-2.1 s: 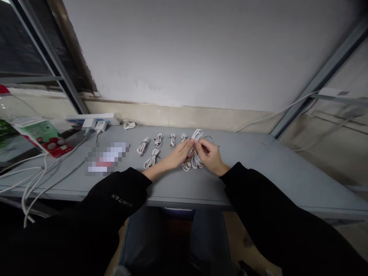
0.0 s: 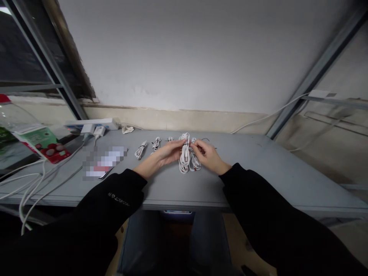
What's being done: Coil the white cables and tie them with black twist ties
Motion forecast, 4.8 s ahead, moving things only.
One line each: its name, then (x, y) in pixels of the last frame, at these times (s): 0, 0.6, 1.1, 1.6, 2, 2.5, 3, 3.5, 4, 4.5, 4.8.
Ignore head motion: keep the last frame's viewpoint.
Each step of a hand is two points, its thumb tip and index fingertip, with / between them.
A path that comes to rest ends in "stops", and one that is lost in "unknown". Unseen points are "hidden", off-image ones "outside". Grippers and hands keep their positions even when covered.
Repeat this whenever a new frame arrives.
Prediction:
left hand: (187, 140)/(190, 143) (185, 139)/(190, 141) (186, 142)/(190, 144) (185, 142)/(191, 138) (183, 141)/(191, 135) (185, 141)/(190, 138) (190, 141)/(190, 144) (186, 141)/(188, 146) (189, 145)/(190, 146) (192, 146)/(193, 142) (192, 147)/(192, 140)
right hand: (191, 146)/(196, 152) (189, 145)/(188, 149) (190, 149)/(187, 151) (190, 146)/(187, 147) (188, 148)/(188, 147) (192, 145)/(192, 147) (194, 144)/(193, 146) (190, 148)/(187, 147) (189, 150)/(187, 152) (195, 142)/(196, 149) (193, 138)/(195, 146)

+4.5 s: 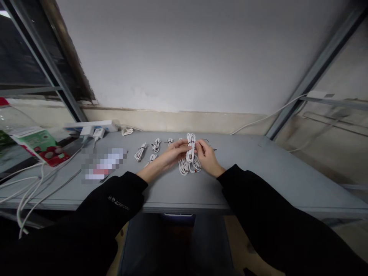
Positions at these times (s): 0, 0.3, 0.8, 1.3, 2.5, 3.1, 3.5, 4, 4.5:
coiled white cable: (191, 147) (190, 145) (195, 149) (195, 156) (167, 164) (164, 168) stops
coiled white cable: (183, 166) (183, 166) (183, 166) (183, 166) (183, 166) (183, 166) (181, 164) (182, 163) (185, 154)
black twist tie: (191, 147) (191, 145) hidden hidden (171, 163) (168, 161) (168, 161) hidden hidden
left hand: (192, 147)/(193, 143) (192, 148)/(192, 142) (190, 149)/(196, 147) (190, 153)/(196, 151) (172, 162)/(169, 157) (173, 151)/(169, 149) (174, 140)/(174, 137) (173, 140)/(175, 138) (175, 136)/(176, 141)
right hand: (194, 143)/(196, 150) (193, 140)/(195, 148) (190, 144)/(199, 152) (191, 150)/(198, 153) (208, 140)/(207, 144) (195, 145)/(199, 149) (179, 174)/(180, 158) (184, 172)/(181, 166) (187, 157)/(184, 154)

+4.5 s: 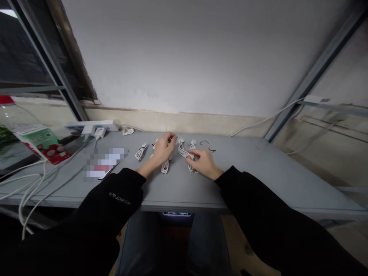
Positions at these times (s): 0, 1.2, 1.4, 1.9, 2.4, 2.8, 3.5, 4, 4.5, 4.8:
coiled white cable: (185, 153) (187, 144) (190, 152) (190, 158) (191, 149) (179, 139) (182, 140) (188, 144) (184, 141) (185, 142)
black twist tie: (212, 150) (212, 150) (212, 150) (212, 150) (211, 150) (211, 150) (198, 142) (192, 144) (195, 141) (191, 143)
left hand: (175, 136)/(177, 141) (190, 148)/(190, 153) (191, 157)/(190, 160) (190, 160)/(187, 160) (189, 152)/(188, 154) (180, 140)/(180, 147) (183, 140)/(183, 148) (189, 149)/(188, 154) (186, 142)/(185, 149) (187, 142)/(187, 148)
right hand: (187, 158)/(184, 154) (190, 154)/(198, 142) (192, 154)/(195, 143) (191, 154)/(186, 153) (197, 141)/(196, 144) (214, 153)/(212, 152) (197, 142)/(196, 142) (192, 147)/(190, 145) (197, 142)/(194, 142) (194, 146)/(190, 143)

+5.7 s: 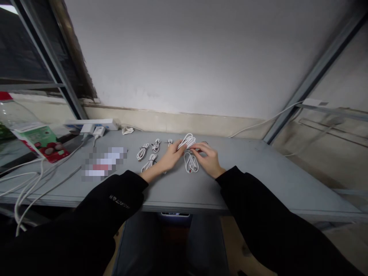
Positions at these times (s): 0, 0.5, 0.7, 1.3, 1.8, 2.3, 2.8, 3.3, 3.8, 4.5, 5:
coiled white cable: (185, 143) (187, 145) (186, 145) (187, 153) (188, 155) (194, 155) (194, 146) (193, 146) (193, 147) (186, 147) (188, 149)
left hand: (188, 144)/(189, 146) (189, 145)/(192, 146) (187, 146)/(189, 150) (189, 153)/(189, 156) (190, 160)/(188, 157) (191, 157)/(188, 153) (192, 151)/(188, 159) (192, 147)/(187, 157) (190, 151)/(189, 155) (187, 146)/(186, 153) (188, 148)/(187, 155)
right hand: (192, 149)/(189, 150) (193, 152)/(187, 151) (192, 152)/(187, 152) (191, 150)/(190, 152) (189, 149)/(190, 150) (191, 147)/(191, 148) (195, 142)/(193, 139) (190, 148)/(188, 149) (189, 151)/(189, 151) (188, 154)/(185, 152) (189, 151)/(188, 152)

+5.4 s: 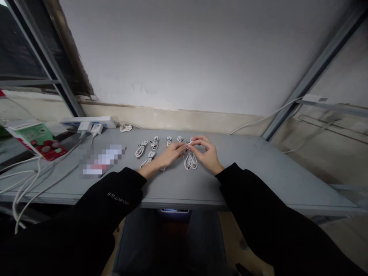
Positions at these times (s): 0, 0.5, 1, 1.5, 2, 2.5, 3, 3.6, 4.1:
coiled white cable: (187, 146) (188, 146) (187, 147) (190, 145) (189, 148) (189, 149) (183, 159) (180, 158) (178, 164)
left hand: (188, 144)/(187, 153) (188, 146)/(185, 153) (187, 145)/(186, 151) (188, 144)/(185, 152) (189, 152)/(190, 147) (186, 153)/(185, 150) (188, 149)/(186, 139) (181, 152)/(182, 138) (182, 158)/(184, 150)
right hand: (189, 145)/(190, 147) (191, 143)/(193, 145) (189, 148)/(188, 142) (189, 146)/(188, 142) (187, 148)/(186, 145) (186, 149)/(187, 146) (187, 146)/(186, 142) (186, 151)/(188, 145) (186, 161)/(184, 152)

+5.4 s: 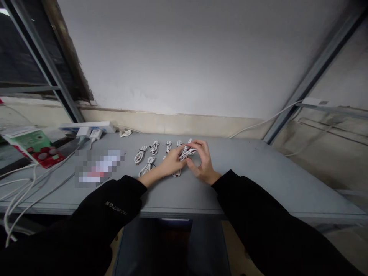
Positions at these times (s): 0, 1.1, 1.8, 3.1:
coiled white cable: (187, 151) (188, 157) (188, 146) (181, 144)
left hand: (189, 158)/(192, 150) (190, 159)/(189, 162) (187, 149)/(186, 155) (182, 144)/(184, 151)
right hand: (188, 158)/(187, 145) (188, 149)/(191, 158) (203, 141)/(203, 136) (199, 148)/(198, 145)

